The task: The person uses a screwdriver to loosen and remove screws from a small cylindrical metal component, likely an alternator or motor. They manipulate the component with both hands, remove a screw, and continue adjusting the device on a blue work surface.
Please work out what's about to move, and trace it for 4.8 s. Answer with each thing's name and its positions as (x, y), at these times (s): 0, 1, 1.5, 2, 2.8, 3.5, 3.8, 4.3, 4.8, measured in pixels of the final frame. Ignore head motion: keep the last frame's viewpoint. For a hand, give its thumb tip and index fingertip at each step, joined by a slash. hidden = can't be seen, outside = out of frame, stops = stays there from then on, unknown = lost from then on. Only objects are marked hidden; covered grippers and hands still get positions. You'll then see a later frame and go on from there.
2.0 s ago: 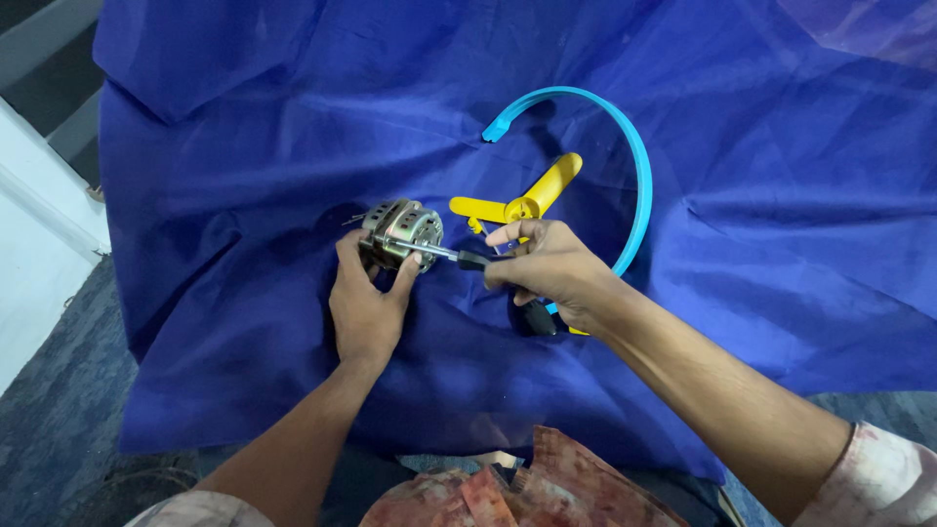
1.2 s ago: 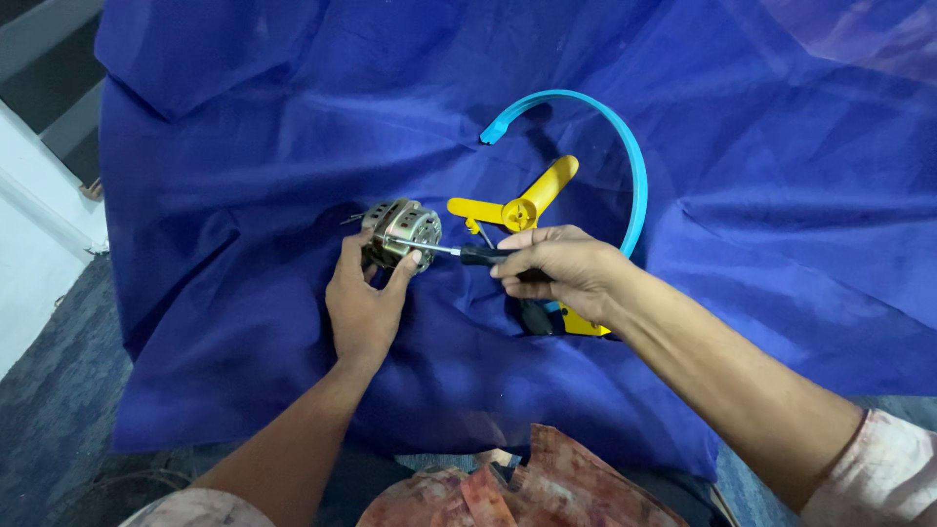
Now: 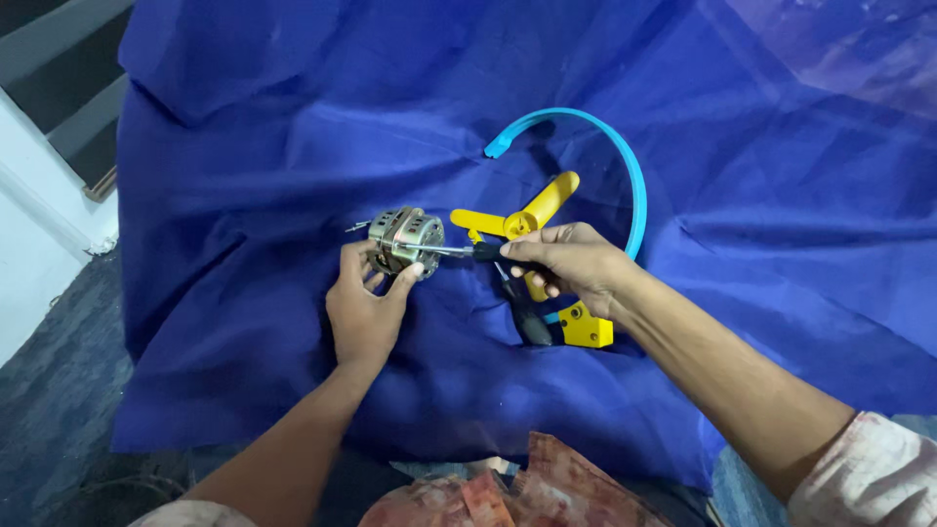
right hand: (511, 254)/(515, 264) (512, 255)/(510, 263) (523, 242)/(524, 257) (514, 246)/(524, 269) (515, 242)/(517, 258) (527, 210)/(529, 241) (531, 226)/(535, 235) (527, 219)/(528, 224) (543, 211)/(535, 236)

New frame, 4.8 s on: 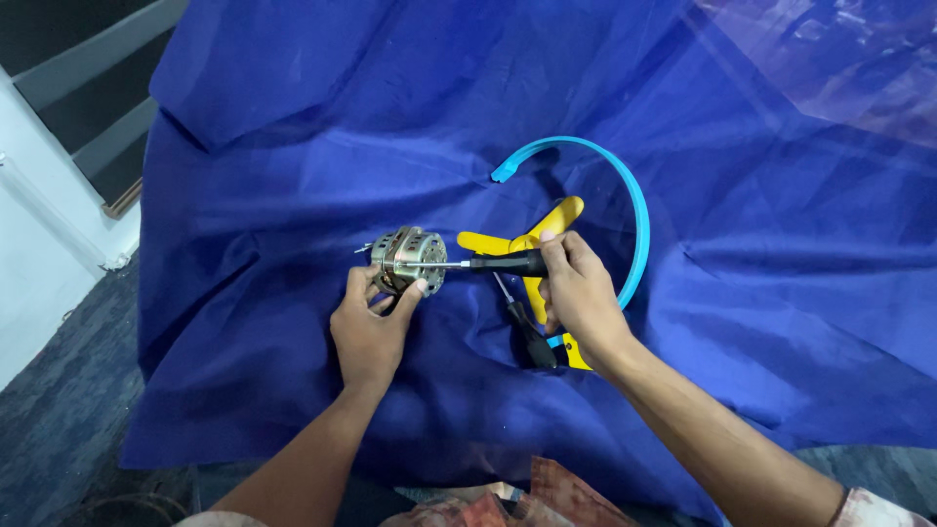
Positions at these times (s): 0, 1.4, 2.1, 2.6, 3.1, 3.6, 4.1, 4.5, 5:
right hand: (548, 237)/(539, 262) (532, 252)/(543, 283) (535, 256)/(540, 254) (532, 242)/(541, 257) (530, 244)/(524, 259) (532, 244)/(534, 259) (521, 251)/(523, 253) (510, 270)/(532, 246) (525, 245)/(517, 262)

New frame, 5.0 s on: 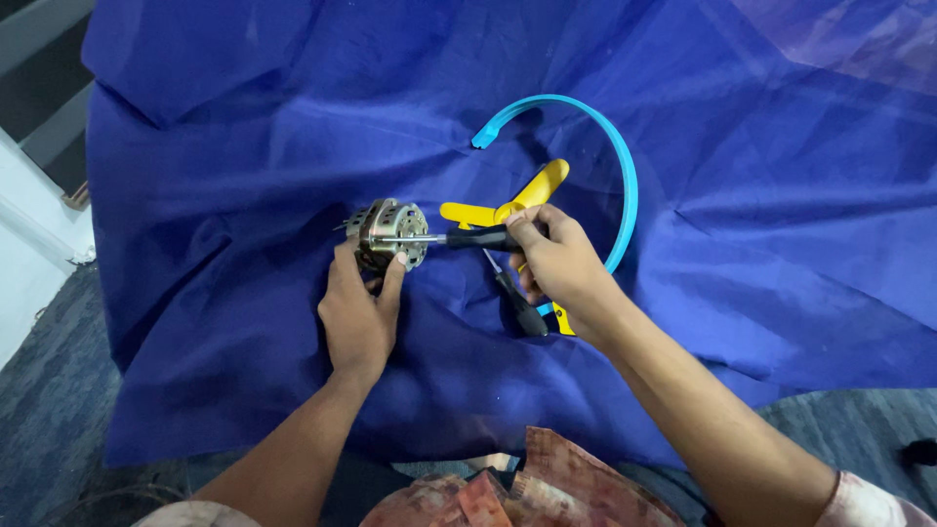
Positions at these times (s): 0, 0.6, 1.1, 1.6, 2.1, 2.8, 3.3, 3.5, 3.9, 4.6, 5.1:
large black-handled screwdriver: (461, 239) (462, 254) (462, 248) (462, 252) (463, 251) (461, 249) (460, 254) (465, 252) (462, 258) (466, 254) (467, 242)
right hand: (513, 214)/(505, 232) (493, 241)/(498, 252) (505, 226)/(502, 263) (503, 231)/(498, 260) (499, 235)/(500, 255) (495, 232)/(494, 245) (494, 241)/(492, 251) (489, 262)/(492, 226) (486, 247)/(486, 227) (492, 239)/(497, 242) (520, 216)/(516, 230)

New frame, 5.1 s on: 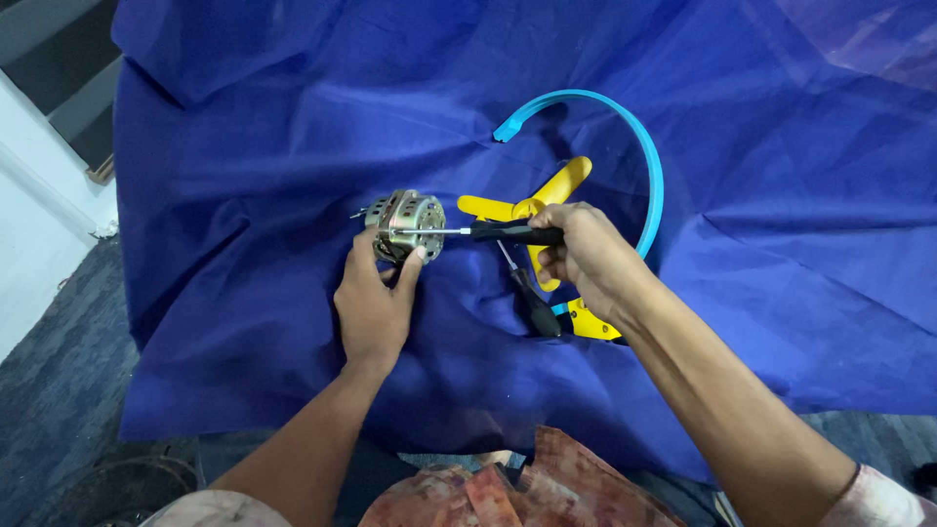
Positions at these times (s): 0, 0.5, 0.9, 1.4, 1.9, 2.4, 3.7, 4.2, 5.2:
left hand: (422, 248)/(384, 226) (424, 260)/(386, 233) (426, 262)/(367, 234) (423, 258)/(380, 241) stops
right hand: (539, 207)/(533, 221) (544, 203)/(563, 212) (556, 212)/(556, 221) (536, 230)/(545, 225) (549, 210)/(552, 239) (539, 220)/(546, 211) (522, 208)/(535, 202) (525, 206)/(529, 227) (514, 215)/(526, 192)

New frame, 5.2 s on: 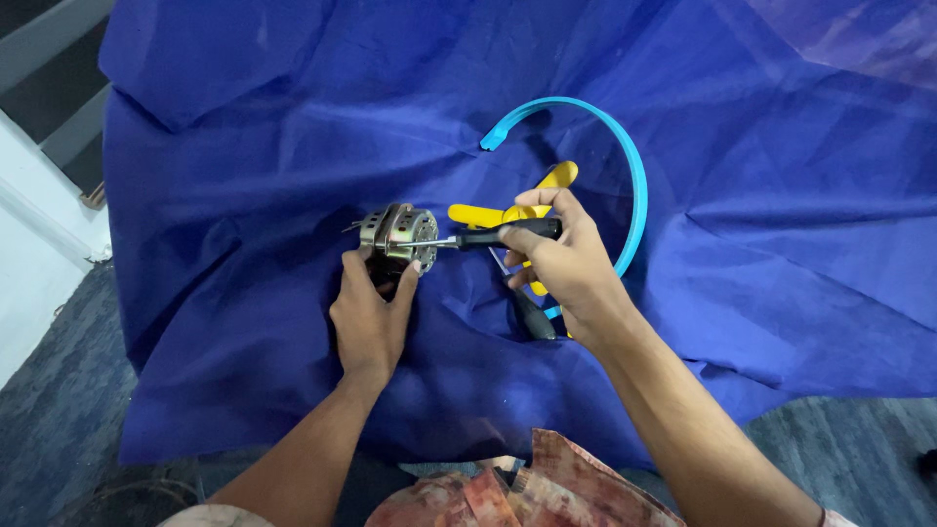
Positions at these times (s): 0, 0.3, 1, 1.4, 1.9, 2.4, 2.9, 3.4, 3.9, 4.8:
large black-handled screwdriver: (470, 240) (471, 242) (474, 239) (472, 238) (469, 238) (472, 239) (474, 244) (479, 252) (475, 268) (477, 265)
right hand: (505, 229)/(516, 205) (518, 229)/(529, 209) (516, 213)/(527, 222) (520, 212)/(524, 218) (522, 218)/(533, 210) (520, 218)/(531, 213) (518, 217)/(525, 236) (521, 262)/(517, 227) (505, 259)/(512, 270) (499, 267)/(509, 255)

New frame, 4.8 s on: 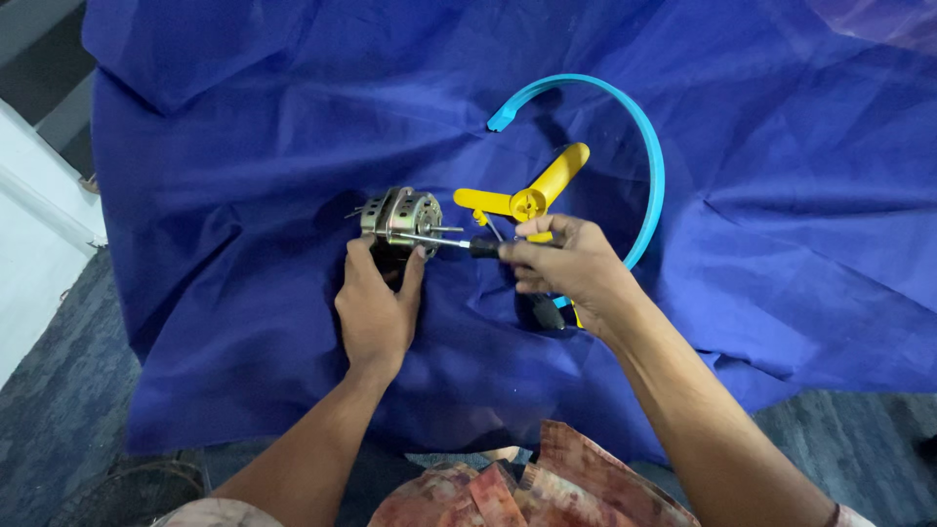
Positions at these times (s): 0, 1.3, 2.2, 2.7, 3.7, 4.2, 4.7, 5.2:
right hand: (505, 249)/(515, 238) (528, 222)/(529, 267) (503, 255)/(511, 209) (499, 252)/(514, 228) (512, 244)/(507, 259) (517, 248)/(503, 262) (517, 240)/(510, 263) (497, 261)/(505, 244)

